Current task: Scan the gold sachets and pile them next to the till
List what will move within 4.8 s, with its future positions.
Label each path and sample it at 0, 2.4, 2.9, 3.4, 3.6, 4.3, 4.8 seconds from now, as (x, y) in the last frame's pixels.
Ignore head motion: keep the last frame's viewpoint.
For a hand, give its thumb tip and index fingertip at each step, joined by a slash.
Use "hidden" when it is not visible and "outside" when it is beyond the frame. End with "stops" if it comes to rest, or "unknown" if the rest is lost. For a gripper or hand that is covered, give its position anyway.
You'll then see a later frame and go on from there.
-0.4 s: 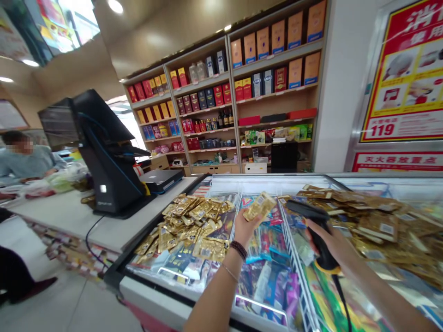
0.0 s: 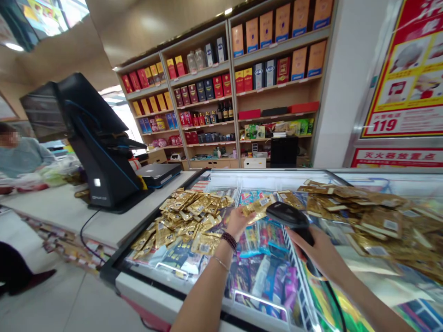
black and yellow barcode scanner: (295, 223) hidden (368, 224) (321, 223) (300, 223) (289, 224) (285, 219)
gold sachet: (291, 198) (291, 198) (291, 203) (272, 200) (265, 199) (258, 200) (243, 196)
left hand: (259, 212)/(252, 212) (280, 195)/(278, 186) (283, 204)/(277, 195) (261, 203)/(262, 201) (253, 200)/(255, 200) (246, 199)/(248, 203) (235, 200)/(234, 197)

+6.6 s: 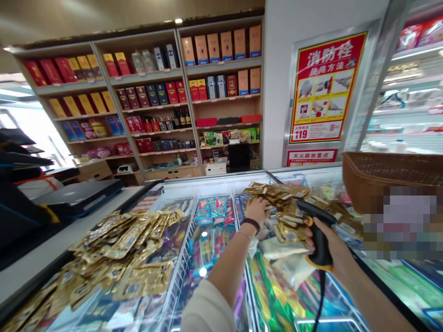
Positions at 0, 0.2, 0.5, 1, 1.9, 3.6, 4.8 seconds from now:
black and yellow barcode scanner: (300, 225) (316, 226) (302, 226) (301, 229) (233, 229) hidden (292, 227)
gold sachet: hidden (252, 208) (241, 215) (229, 218) (206, 210) (129, 231) hidden
left hand: (269, 211)/(269, 204) (262, 221)/(260, 214) (243, 220)/(241, 210) (229, 214)/(222, 214) (199, 215)/(195, 214) (142, 241)/(140, 234) (238, 221)/(234, 213)

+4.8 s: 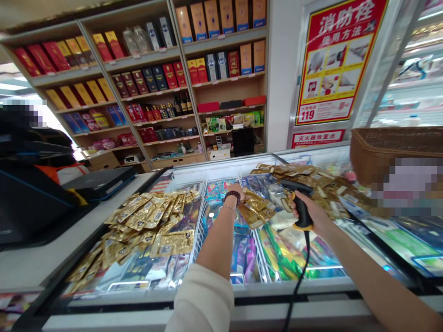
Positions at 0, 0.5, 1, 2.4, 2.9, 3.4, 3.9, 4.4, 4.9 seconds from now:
black and yellow barcode scanner: (300, 199) (298, 199) hidden hidden (225, 204) (281, 196) (299, 198) (282, 201) (252, 205)
gold sachet: (254, 200) (245, 192) (226, 183) (169, 190) (118, 211) hidden hidden hidden hidden
gold sachet: (263, 212) (263, 212) (263, 212) (263, 212) (263, 212) (263, 212) (262, 204) (244, 194) (225, 188)
left hand: (248, 198)/(243, 191) (240, 188)/(239, 186) (215, 187)/(217, 186) (170, 195)/(158, 186) (136, 215)/(130, 211) (211, 202)/(213, 194) (255, 208)/(246, 193) (232, 191)/(236, 193) (213, 193)/(216, 193)

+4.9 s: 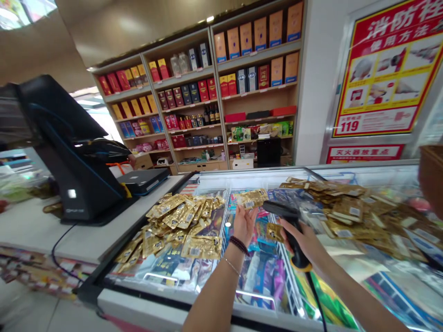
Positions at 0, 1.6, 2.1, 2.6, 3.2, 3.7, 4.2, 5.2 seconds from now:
black and yellow barcode scanner: (288, 221) hidden hidden hidden (327, 221) (313, 224) (310, 224) hidden
gold sachet: (253, 198) (200, 196) (160, 204) hidden hidden hidden hidden hidden
gold sachet: (274, 232) (274, 232) (274, 232) (274, 232) (274, 213) (266, 205) (264, 205) (256, 205)
left hand: (241, 203)/(244, 203) (194, 198)/(194, 195) (172, 212)/(174, 201) (226, 211)/(228, 205) (272, 221)/(266, 211) (263, 208)/(256, 205) (261, 207)/(255, 201) (253, 207)/(243, 198)

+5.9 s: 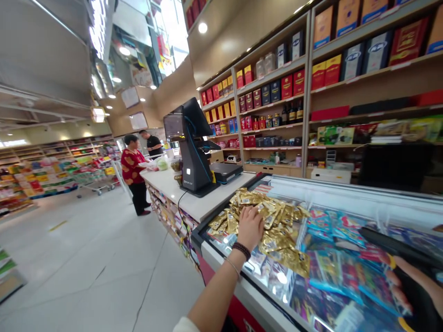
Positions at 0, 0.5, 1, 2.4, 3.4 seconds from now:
left hand: (263, 220)/(265, 214) (282, 221)/(285, 219) outside unknown

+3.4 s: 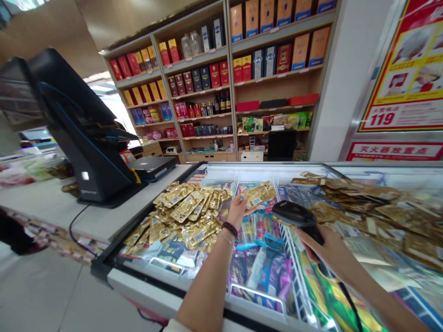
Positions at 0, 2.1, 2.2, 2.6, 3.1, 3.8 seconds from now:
black and yellow barcode scanner: (300, 219) hidden hidden (375, 228) (363, 228) (296, 220)
gold sachet: (259, 196) (191, 192) hidden hidden hidden hidden
gold sachet: (304, 212) (304, 212) (304, 212) (304, 212) (286, 205) (261, 194)
left hand: (251, 195)/(250, 194) (207, 201)/(210, 195) (222, 200)/(224, 195) (307, 219)/(291, 207) unknown

